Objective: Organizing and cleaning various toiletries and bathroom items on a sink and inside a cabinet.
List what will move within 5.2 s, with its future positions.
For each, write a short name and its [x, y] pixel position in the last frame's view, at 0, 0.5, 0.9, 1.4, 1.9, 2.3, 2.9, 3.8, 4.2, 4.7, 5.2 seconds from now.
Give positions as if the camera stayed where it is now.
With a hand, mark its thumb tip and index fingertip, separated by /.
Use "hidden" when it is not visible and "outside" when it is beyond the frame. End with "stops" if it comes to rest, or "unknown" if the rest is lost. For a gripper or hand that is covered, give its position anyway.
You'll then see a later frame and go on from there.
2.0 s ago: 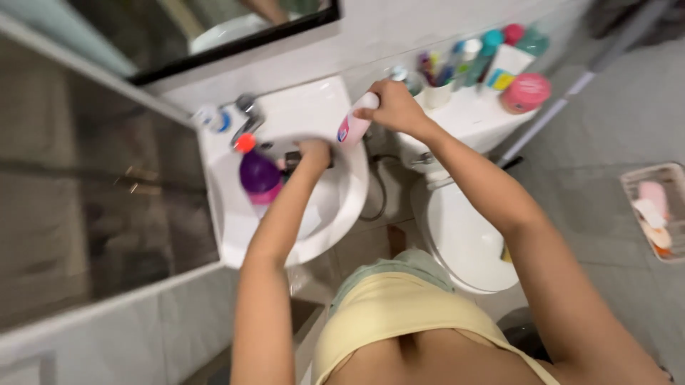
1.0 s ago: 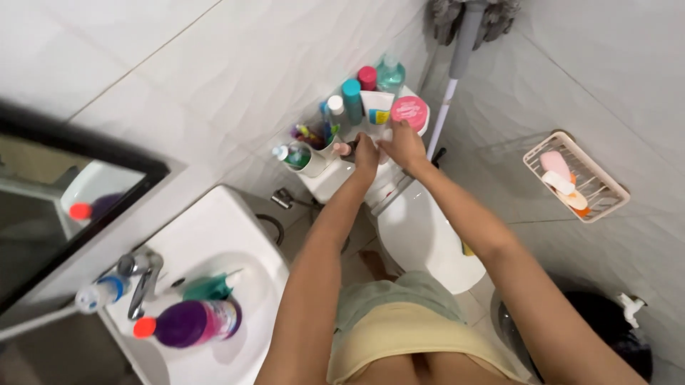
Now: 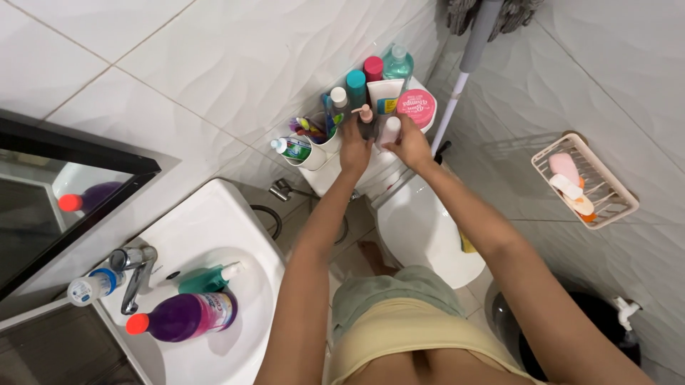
pink bottle with white cap: [389, 133] [384, 128] [389, 125] [384, 108] stops
dark bottle with pink pump: [366, 122] [360, 116] [364, 119] [361, 99] stops
teal pump bottle: [203, 280] [203, 280] [203, 280] [203, 280] [192, 271] [204, 257] [259, 210] [352, 131] [347, 119] [349, 114] [349, 114]
left hand: [374, 140]/[354, 114] [364, 124]/[350, 112] [358, 134]/[348, 112] [288, 187]/[285, 183] [211, 289]/[204, 279] [219, 283]/[209, 269] [232, 244]/[222, 234] [361, 141]/[349, 129] [356, 130]/[354, 135] [294, 159]/[290, 148] [130, 227]/[125, 219]
right hand: [384, 148]/[394, 115] [382, 137]/[396, 111] [388, 135]/[405, 111] [300, 178]/[298, 169] [216, 258]/[211, 243] [237, 237]/[232, 229] [223, 239]/[225, 233] [353, 130]/[358, 91] [350, 127]/[356, 105] [297, 158]/[299, 160] [126, 230]/[129, 219]

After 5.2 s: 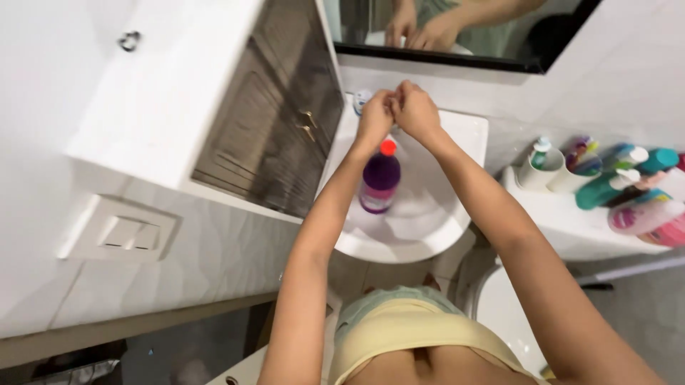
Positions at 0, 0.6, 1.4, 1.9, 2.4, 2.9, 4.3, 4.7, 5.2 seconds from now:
small white and blue bottle: [362, 103] [354, 93] [575, 186] [602, 227] [612, 206] stops
large purple bottle with red cap: [380, 179] [380, 179] [380, 179] [380, 179] [380, 179] [380, 179] [612, 203] [610, 186] [597, 198]
left hand: [392, 102]/[394, 94] [354, 113]/[349, 101] [551, 187]/[555, 174] [565, 227]/[564, 221] [553, 222]/[549, 218] [464, 152]/[462, 148] [554, 196]/[555, 181] [543, 206]/[541, 196] [543, 203]/[542, 191]
right hand: [395, 101]/[402, 97] [359, 110]/[355, 81] [549, 193]/[589, 169] [571, 232]/[607, 230] [558, 229]/[576, 240] [453, 161]/[457, 154] [576, 208]/[655, 198] [573, 206]/[637, 187] [565, 213]/[617, 201]

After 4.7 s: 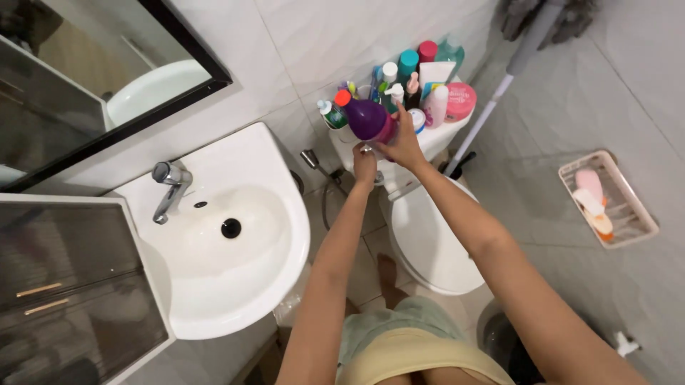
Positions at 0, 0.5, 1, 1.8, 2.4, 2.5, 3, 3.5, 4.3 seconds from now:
large purple bottle with red cap: [368, 120] [382, 124] [335, 141] stops
smoky translucent cabinet door: [86, 342] [86, 342] [86, 342] outside outside outside outside outside outside
smoky translucent cabinet door: [64, 246] [64, 246] [64, 246] [64, 246] outside outside outside outside outside
small clear bottle with white cap: hidden hidden hidden hidden hidden hidden hidden [21, 345] [44, 378]
left hand: [368, 149]/[363, 140] [368, 146]/[362, 135] [293, 153]/[290, 147] [64, 283]/[62, 280] [45, 288]/[70, 291] [61, 282]/[75, 284] [124, 264]/[93, 258] [171, 265]/[152, 269] [60, 364]/outside
right hand: [372, 144]/[398, 98] [378, 148]/[401, 113] [309, 157]/[310, 141] [64, 279]/[34, 276] [41, 285]/[33, 281] [45, 279]/[35, 275] [88, 292]/[65, 276] [67, 307]/[78, 296] [43, 359]/outside

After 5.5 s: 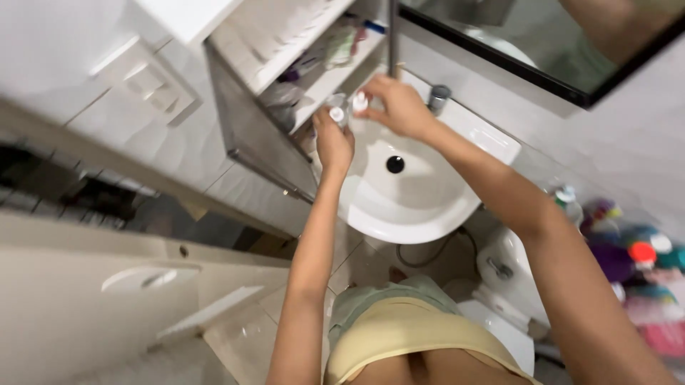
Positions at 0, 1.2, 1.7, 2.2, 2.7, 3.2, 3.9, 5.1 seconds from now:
small clear bottle with white cap: [337, 113] [477, 130] [466, 116] stops
small clear bottle with white cap: [360, 104] [494, 139] [481, 126] stops
white and blue plastic packet: [337, 114] [337, 114] [337, 114] [339, 112] [333, 115] [392, 78] [409, 68] [409, 68]
left hand: [346, 124]/[328, 105] [482, 146]/[481, 119] [455, 129]/[449, 112] [364, 125]/[356, 111] [348, 125]/[329, 115] [396, 108]/[392, 84] [337, 125]/[331, 118] [312, 130]/[306, 122]
right hand: [357, 114]/[362, 93] [499, 139]/[512, 133] [500, 144]/[506, 135] [420, 129]/[419, 121] [336, 116]/[335, 120] [399, 83]/[405, 70] [312, 132]/[306, 122] [318, 113]/[310, 110]

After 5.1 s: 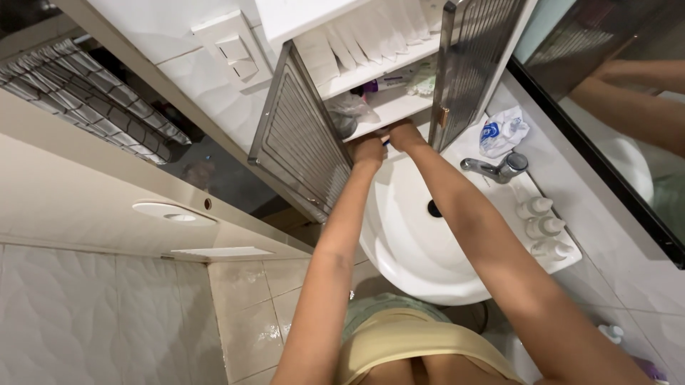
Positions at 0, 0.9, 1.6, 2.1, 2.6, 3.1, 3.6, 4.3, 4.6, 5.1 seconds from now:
small jar with orange lid: hidden hidden [415, 138] [472, 198] [549, 232] [554, 234] stops
small white container with blue logo: hidden hidden hidden [487, 200] [537, 252] [545, 253] [552, 263] stops
blue disposable razor: hidden hidden [432, 148] [499, 215] [558, 256] [565, 262] [582, 276] [590, 291] [562, 295] [563, 281]
blue disposable razor: hidden hidden hidden hidden hidden hidden [531, 219] [527, 244] [537, 262] [552, 273]
slim peach tube: hidden hidden [409, 137] [470, 194] [550, 230] [544, 232] [536, 227] [526, 260] [537, 282] [540, 286]
left hand: [380, 144]/[378, 133] [372, 123]/[365, 120] [422, 143]/[408, 148] [476, 209]/[464, 203] [554, 251]/[549, 220] [547, 246]/[537, 215] [529, 228]/[531, 223] [529, 250]/[529, 250] [541, 270]/[536, 269] [543, 270]/[541, 269]
right hand: [394, 132]/[389, 125] [383, 143]/[384, 117] [421, 144]/[418, 149] [484, 206]/[481, 215] [532, 258]/[568, 262] [555, 276]/[572, 267] [580, 286]/[588, 277] [592, 298]/[600, 296] [560, 304]/[568, 300] [568, 291]/[572, 288]

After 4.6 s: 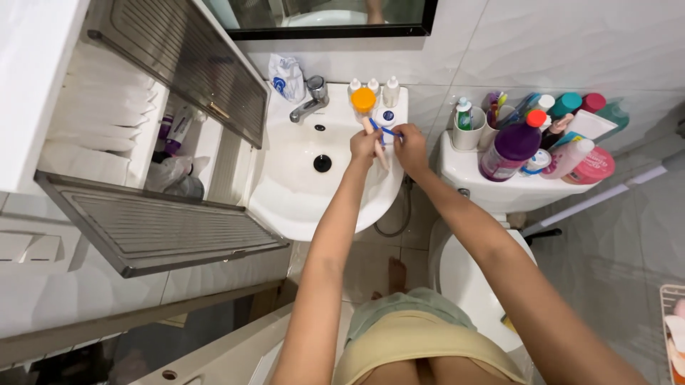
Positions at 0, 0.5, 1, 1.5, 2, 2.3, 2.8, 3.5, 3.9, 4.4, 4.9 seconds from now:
smoky translucent cabinet door: [187, 64] [187, 64] [187, 64] [187, 64] [187, 64] [187, 64] [187, 64] [187, 64] [186, 73] [223, 69] [199, 78]
blue disposable razor: [391, 132] [384, 124] [372, 130] stops
blue disposable razor: [376, 128] [377, 127] [372, 130] [366, 133] [360, 137] stops
slim peach tube: [376, 142] [375, 143] [366, 140] [312, 131] [306, 108] [304, 106] [306, 110] [278, 119] stops
left hand: [381, 130]/[380, 133] [379, 129]/[378, 130] [369, 118]/[371, 122] [325, 110]/[335, 112] [320, 109]/[331, 118] [317, 114]/[326, 116] [315, 123]/[314, 119] [257, 136]/[241, 136] [236, 138]/[245, 139] [241, 144]/[244, 137] [215, 138]/[211, 129]
right hand: [397, 136]/[395, 130] [391, 125]/[391, 121] [375, 145]/[379, 136] [341, 127]/[343, 119] [327, 116]/[318, 112] [324, 121]/[324, 120] [330, 125]/[325, 127] [283, 132]/[275, 132] [228, 144]/[228, 142] [245, 144]/[251, 117] [208, 134]/[213, 113]

